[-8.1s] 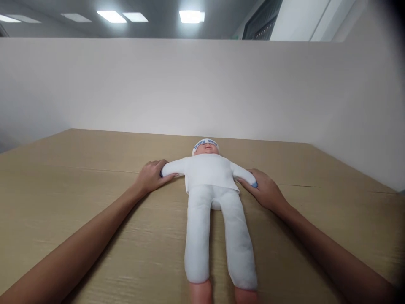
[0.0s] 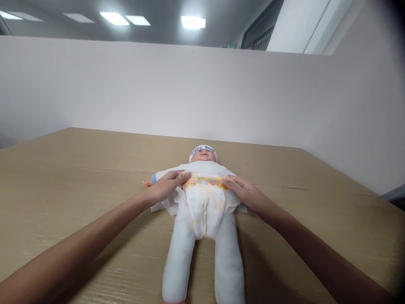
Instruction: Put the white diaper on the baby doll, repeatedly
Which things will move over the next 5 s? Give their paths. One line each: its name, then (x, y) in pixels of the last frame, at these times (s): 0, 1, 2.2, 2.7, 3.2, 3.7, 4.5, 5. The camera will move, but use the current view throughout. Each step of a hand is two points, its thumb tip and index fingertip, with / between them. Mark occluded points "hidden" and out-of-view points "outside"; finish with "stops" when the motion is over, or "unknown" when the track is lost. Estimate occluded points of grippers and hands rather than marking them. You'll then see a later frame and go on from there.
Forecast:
white diaper: (205, 201) (204, 208) (202, 208) (194, 208) (201, 206) (196, 208) (205, 207) (205, 209)
left hand: (194, 172)/(186, 185) (232, 205)/(226, 186) (166, 201)/(160, 199) (175, 177)/(164, 190) (190, 176)/(186, 177) (181, 196)/(180, 198) (200, 231)/(190, 235) (199, 230)/(189, 235)

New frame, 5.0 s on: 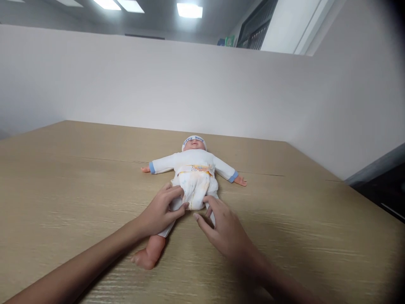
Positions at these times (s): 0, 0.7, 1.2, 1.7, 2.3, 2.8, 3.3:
baby doll in white outfit: (195, 167) (195, 167) (195, 167) (195, 167) (194, 169) (210, 248) hidden
white diaper: (195, 187) (194, 190) (194, 189) (195, 190) (196, 192) (263, 298) hidden
left hand: (189, 203)/(181, 207) (188, 200)/(183, 198) (184, 192)/(184, 195) (163, 189)/(163, 180) (172, 168)/(169, 164) (163, 273)/(158, 244) outside
right hand: (199, 213)/(200, 208) (203, 205)/(206, 206) (204, 200)/(206, 204) (230, 205)/(228, 196) (215, 169)/(215, 166) (246, 219)/(232, 202) unknown

